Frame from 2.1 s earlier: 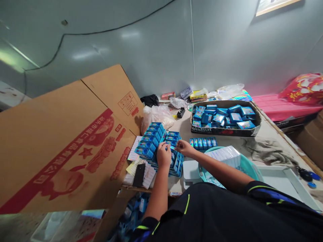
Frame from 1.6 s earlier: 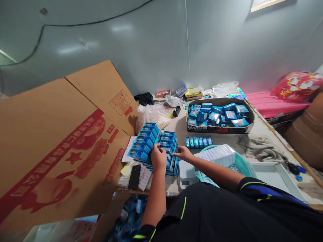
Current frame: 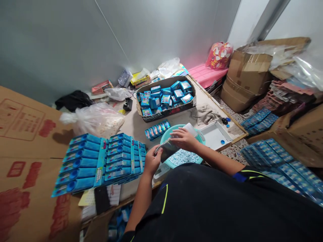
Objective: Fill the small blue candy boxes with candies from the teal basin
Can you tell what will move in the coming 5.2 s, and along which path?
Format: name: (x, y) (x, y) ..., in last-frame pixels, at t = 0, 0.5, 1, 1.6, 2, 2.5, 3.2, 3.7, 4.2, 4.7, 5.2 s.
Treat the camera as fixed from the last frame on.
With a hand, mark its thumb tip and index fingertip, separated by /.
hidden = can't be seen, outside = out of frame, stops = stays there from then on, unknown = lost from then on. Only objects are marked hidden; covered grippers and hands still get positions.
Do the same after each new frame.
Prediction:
white sticker sheet: (176, 142) (176, 146) (175, 148) (173, 152) (174, 150) (174, 147) (172, 150) (172, 149) (159, 141) (172, 151) (172, 149)
left hand: (161, 149)/(162, 146) (163, 150)/(164, 147) (162, 151)/(165, 149) (167, 154)/(166, 150) (165, 149)/(165, 147) (164, 149)/(165, 146) (163, 149)/(164, 148) (164, 149)/(165, 148) (153, 146)/(153, 144) (165, 152)/(165, 149) (162, 150)/(163, 147)
right hand: (173, 143)/(170, 142) (173, 142)/(170, 143) (172, 145)/(170, 143) (170, 148)/(172, 150) (169, 145)/(168, 144) (170, 144)/(167, 143) (174, 144)/(167, 145) (172, 145)/(167, 146) (174, 150)/(172, 153) (167, 148)/(156, 143) (168, 150)/(159, 147)

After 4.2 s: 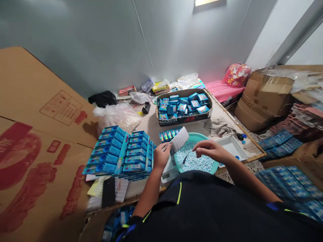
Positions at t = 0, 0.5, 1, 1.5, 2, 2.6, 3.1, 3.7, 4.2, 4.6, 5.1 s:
white sticker sheet: (179, 140) (192, 151) (193, 148) (191, 142) (194, 151) (194, 153) (194, 150) (194, 149) (193, 143) (189, 153) (192, 153)
left hand: (171, 145)/(170, 144) (182, 152)/(181, 150) (181, 149)/(180, 147) (180, 147)/(179, 145) (187, 154)/(186, 151) (187, 155)/(185, 151) (187, 153)/(185, 148) (186, 152)/(185, 148) (182, 147)/(181, 144) (186, 145)/(183, 139) (175, 148)/(176, 146)
right hand: (195, 150)/(191, 153) (185, 149)/(176, 142) (186, 150)/(179, 145) (188, 152)/(184, 145) (189, 152)/(184, 148) (189, 154)/(185, 151) (189, 152)/(185, 149) (188, 151)/(184, 149) (186, 155)/(184, 150) (209, 144)/(206, 139) (181, 155)/(175, 148)

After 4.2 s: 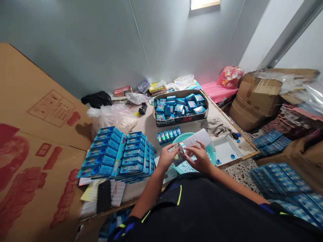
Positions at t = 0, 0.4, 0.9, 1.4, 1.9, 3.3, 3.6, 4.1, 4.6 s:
white sticker sheet: (191, 143) (187, 153) (190, 153) stops
small shiny sticker: hidden hidden (173, 148) (140, 150) (137, 149) hidden hidden hidden hidden
small shiny sticker: hidden hidden hidden hidden hidden (150, 154) (142, 144) (137, 140) (135, 141)
left hand: (181, 147)/(179, 144) (184, 145)/(181, 139) (173, 148)/(175, 146) (136, 144)/(135, 145) (132, 145)/(133, 146) (149, 150)/(149, 151) (138, 140)/(138, 142) (133, 136)/(131, 137) (133, 140)/(129, 136)
right hand: (185, 154)/(183, 150) (208, 143)/(204, 138) (181, 155)/(174, 148) (142, 151)/(145, 153) (140, 149)/(144, 154) (165, 130)/(158, 139) (145, 145)/(144, 142) (138, 141)/(138, 137) (138, 141)/(139, 134)

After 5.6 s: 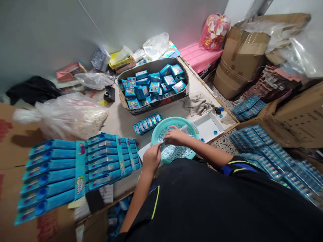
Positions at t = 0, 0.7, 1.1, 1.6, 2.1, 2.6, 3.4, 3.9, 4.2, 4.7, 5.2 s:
white sticker sheet: (169, 138) (172, 139) (172, 142) (170, 144) (168, 146) (168, 146) (168, 147) (174, 148) (174, 146) (174, 131) (169, 144)
left hand: (160, 149)/(162, 144) (156, 156)/(158, 150) (151, 152)/(155, 146) (149, 151)/(140, 142) (148, 153)/(146, 147) (149, 154)/(150, 147) (150, 155)/(155, 148) (153, 154)/(160, 148) (152, 153)/(157, 147) (154, 141)/(155, 138) (168, 160)/(163, 146)
right hand: (166, 144)/(165, 143) (160, 142)/(162, 144) (159, 145)/(161, 149) (159, 143)/(161, 147) (156, 147)/(154, 148) (156, 148)/(153, 149) (155, 148)/(150, 148) (160, 151)/(156, 151) (158, 153)/(154, 151) (161, 152)/(165, 160) (160, 145)/(161, 153)

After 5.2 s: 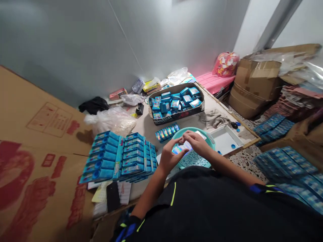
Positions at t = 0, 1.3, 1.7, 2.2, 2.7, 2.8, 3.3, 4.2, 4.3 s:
strip of blue candy boxes: (133, 154) (133, 154) (133, 154) (133, 154) (133, 154) (133, 154) (133, 154) (163, 127) (166, 126)
small shiny sticker: (179, 144) (132, 135) (134, 133) (134, 132) (136, 138) (136, 138) hidden hidden hidden
left hand: (187, 151)/(183, 140) (129, 131)/(128, 133) (128, 131)/(128, 132) (133, 132)/(133, 132) (132, 138)/(135, 136) (133, 138)/(132, 135) (134, 172)/(129, 179) (160, 140)/(154, 136) (163, 137)/(158, 132)
right hand: (182, 135)/(182, 145) (132, 137)/(134, 139) (137, 132)/(139, 135) (134, 132)/(134, 130) (137, 137)/(141, 136) (137, 136)/(142, 136) (135, 137)/(134, 137) (172, 120)/(174, 116) (173, 120)/(175, 116)

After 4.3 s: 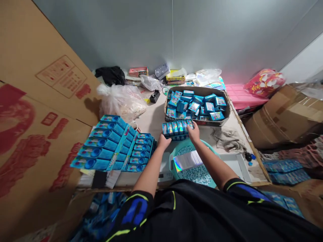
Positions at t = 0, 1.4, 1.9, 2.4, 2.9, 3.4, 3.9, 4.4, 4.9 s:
white sticker sheet: (189, 160) (199, 173) (195, 179) (194, 179) (190, 175) (186, 176) (186, 176) (186, 176) (196, 167)
left hand: (170, 137)/(167, 130) (177, 164)/(180, 157) (172, 169)/(175, 162) (173, 175)/(174, 171) (142, 174)/(139, 172) (137, 170)/(136, 171) (136, 169)/(137, 170) (137, 175)/(138, 172) (186, 167)/(189, 158)
right hand: (188, 124)/(191, 121) (190, 163)/(186, 164) (185, 165)/(185, 169) (184, 162)/(184, 166) (176, 159)/(174, 154) (142, 171)/(146, 166) (143, 173)/(150, 169) (146, 169)/(155, 169) (200, 167)/(199, 166)

